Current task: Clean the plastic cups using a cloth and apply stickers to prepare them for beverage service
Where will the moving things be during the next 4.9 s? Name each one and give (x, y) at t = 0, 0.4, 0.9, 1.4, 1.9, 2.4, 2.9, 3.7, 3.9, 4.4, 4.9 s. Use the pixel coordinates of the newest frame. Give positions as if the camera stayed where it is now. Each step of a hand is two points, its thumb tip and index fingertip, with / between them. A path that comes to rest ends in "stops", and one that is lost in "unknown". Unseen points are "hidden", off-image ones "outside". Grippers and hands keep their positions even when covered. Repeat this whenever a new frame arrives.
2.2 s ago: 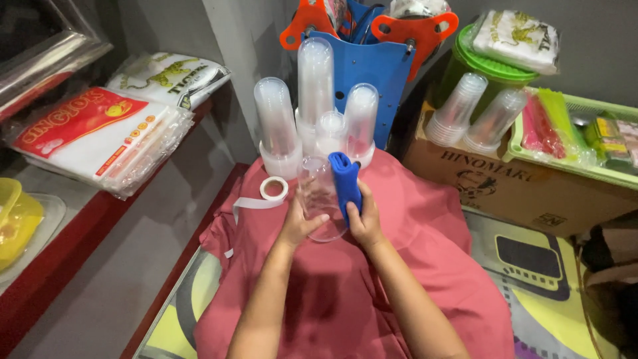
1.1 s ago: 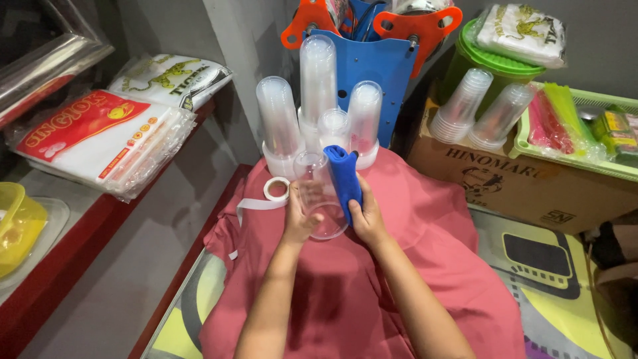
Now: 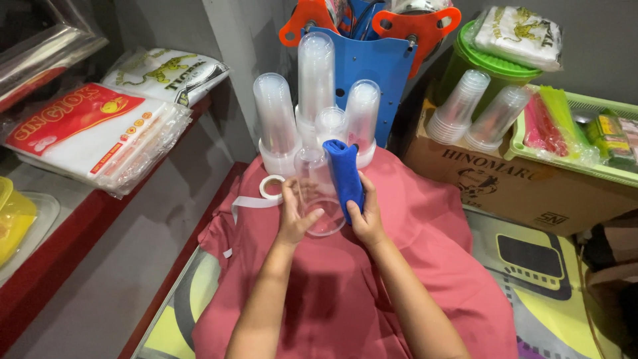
left hand: (323, 212)/(298, 177) (333, 220)/(313, 179) (320, 210)/(308, 174) (323, 210)/(305, 174) (332, 214)/(316, 179) (337, 218)/(315, 180) (338, 218)/(310, 175) (343, 226)/(312, 178) (341, 224)/(310, 181) (333, 217)/(311, 172) (343, 228)/(315, 175)
right hand: (349, 200)/(360, 171) (351, 201)/(365, 173) (351, 201)/(365, 173) (352, 202)/(366, 173) (352, 201)/(365, 173) (352, 204)/(366, 172) (351, 206)/(366, 171) (350, 203)/(367, 174) (349, 201)/(360, 176) (359, 207)/(364, 178) (352, 214)/(362, 184)

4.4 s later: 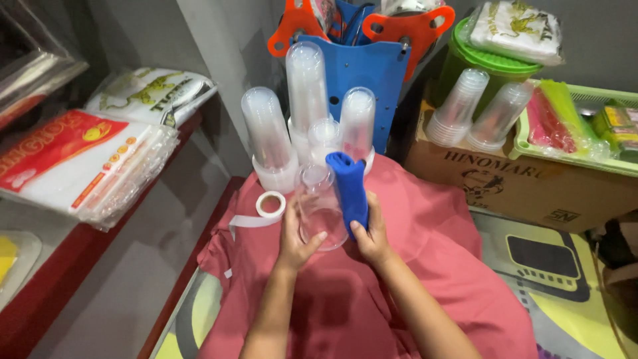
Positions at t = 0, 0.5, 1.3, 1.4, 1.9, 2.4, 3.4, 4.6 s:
clear plastic cup: (321, 205) (317, 214) (319, 210) (318, 211) (315, 206) (311, 201) (314, 218) (320, 211)
left hand: (327, 235)/(303, 189) (338, 245)/(307, 191) (335, 237)/(306, 192) (341, 232)/(313, 190) (324, 232)/(293, 192) (326, 229)/(298, 192) (333, 239)/(309, 194) (337, 242)/(302, 194)

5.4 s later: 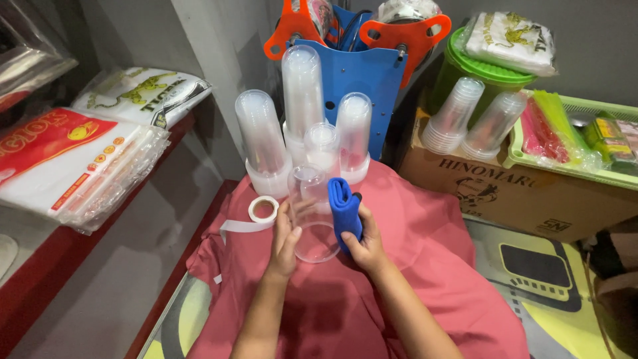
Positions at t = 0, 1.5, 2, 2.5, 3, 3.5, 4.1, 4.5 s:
clear plastic cup: (312, 212) (320, 217) (305, 217) (295, 212) (305, 222) (311, 220) (299, 211) (302, 219)
folded blue cloth: (345, 212) (351, 209) (366, 208) (343, 224) (351, 221) (354, 219) (346, 227) (346, 222)
left hand: (298, 228)/(293, 193) (332, 247)/(309, 208) (320, 237)/(287, 200) (328, 249)/(284, 200) (334, 260)/(293, 197) (340, 263)/(310, 203) (322, 253)/(299, 199) (325, 257)/(308, 203)
right hand: (345, 232)/(349, 207) (352, 226)/(357, 197) (360, 225)/(374, 204) (343, 236)/(345, 213) (349, 225)/(354, 210) (348, 220)/(357, 199) (340, 234)/(354, 221) (340, 229)/(346, 211)

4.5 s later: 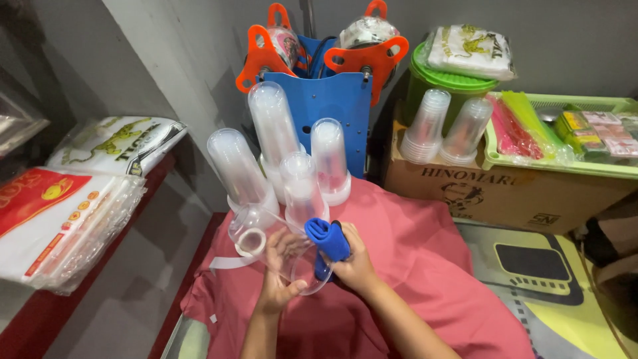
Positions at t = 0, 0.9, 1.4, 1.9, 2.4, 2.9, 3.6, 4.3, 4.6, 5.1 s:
clear plastic cup: (279, 247) (289, 249) (281, 233) (288, 238) (289, 248) (289, 235) (285, 242) (288, 243) (287, 234) (288, 241)
folded blue cloth: (327, 243) (336, 245) (327, 258) (338, 242) (339, 246) (339, 255) (335, 246) (332, 242) (332, 260) (337, 241)
left hand: (306, 283)/(286, 229) (320, 284)/(296, 230) (313, 279)/(286, 229) (304, 277)/(289, 222) (318, 281)/(293, 227) (303, 273)/(294, 228) (312, 278)/(291, 226) (318, 283)/(293, 228) (306, 274)/(287, 225) (314, 282)/(293, 225)
right hand: (321, 251)/(326, 232) (327, 248)/(334, 233) (319, 266)/(332, 246) (332, 246)/(344, 230) (329, 248)/(341, 231) (328, 258)/(344, 242) (329, 249)/(337, 233) (321, 247)/(330, 225) (324, 262)/(339, 249) (325, 245)/(334, 225)

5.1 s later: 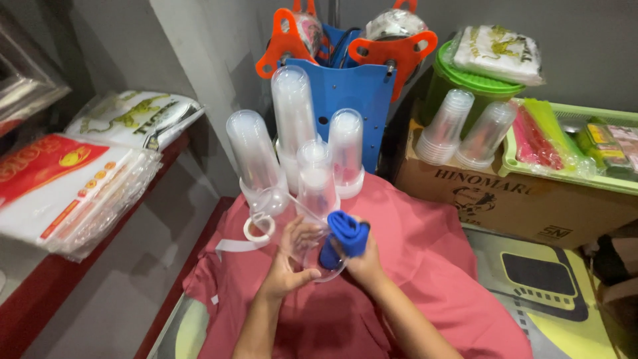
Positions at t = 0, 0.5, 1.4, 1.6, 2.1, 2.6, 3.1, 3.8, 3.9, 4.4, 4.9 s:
clear plastic cup: (297, 231) (317, 230) (331, 246) (332, 247) (337, 245) (332, 236) (325, 225) stops
folded blue cloth: (345, 236) (384, 226) (345, 217) (343, 214) (352, 211) (375, 225) (371, 225) (374, 218) stops
white sticker roll with trailing backing strip: (259, 228) (259, 228) (259, 228) (259, 228) (259, 228) (259, 228) (259, 228) (253, 222) (254, 221) (256, 217) (260, 215)
left hand: (320, 275)/(303, 216) (334, 270)/(302, 219) (347, 278)/(326, 228) (349, 277)/(328, 229) (351, 277)/(326, 233) (339, 263)/(313, 224) (320, 258)/(309, 225) (267, 241)/(264, 231) (266, 240)/(263, 228) (266, 234)/(267, 224) (265, 232)/(269, 225)
right hand: (332, 239)/(343, 220) (386, 222)/(385, 217) (347, 234)/(331, 214) (347, 231)/(335, 210) (349, 220)/(343, 201) (364, 221)/(380, 200) (360, 219)/(375, 200) (274, 260)/(265, 237) (274, 245)/(271, 223) (272, 235)/(269, 209) (271, 231)/(270, 213)

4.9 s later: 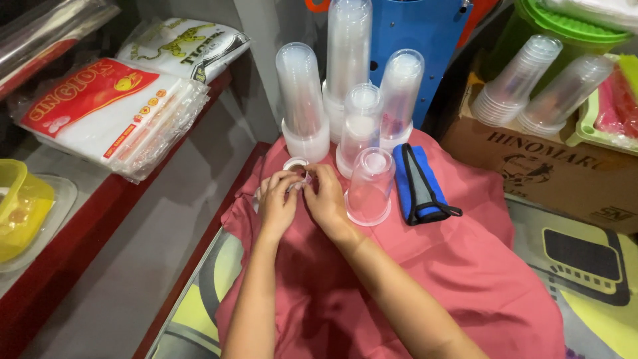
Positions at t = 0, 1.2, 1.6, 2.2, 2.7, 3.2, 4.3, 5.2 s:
small pink sticker: hidden hidden hidden hidden (290, 188) (282, 189) (288, 207) hidden
left hand: (299, 188)/(303, 181) (307, 196)/(304, 189) (306, 194)/(285, 169) (290, 196)/(273, 168) (287, 187)/(281, 188) (267, 186)/(285, 190) (252, 197)/(268, 176) (316, 231)/(294, 187)
right hand: (305, 188)/(306, 170) (308, 176)/(303, 162) (304, 177)/(304, 160) (309, 176)/(308, 161) (294, 185)/(296, 172) (288, 191)/(289, 191) (294, 211)/(294, 206) (422, 178)/(426, 159)

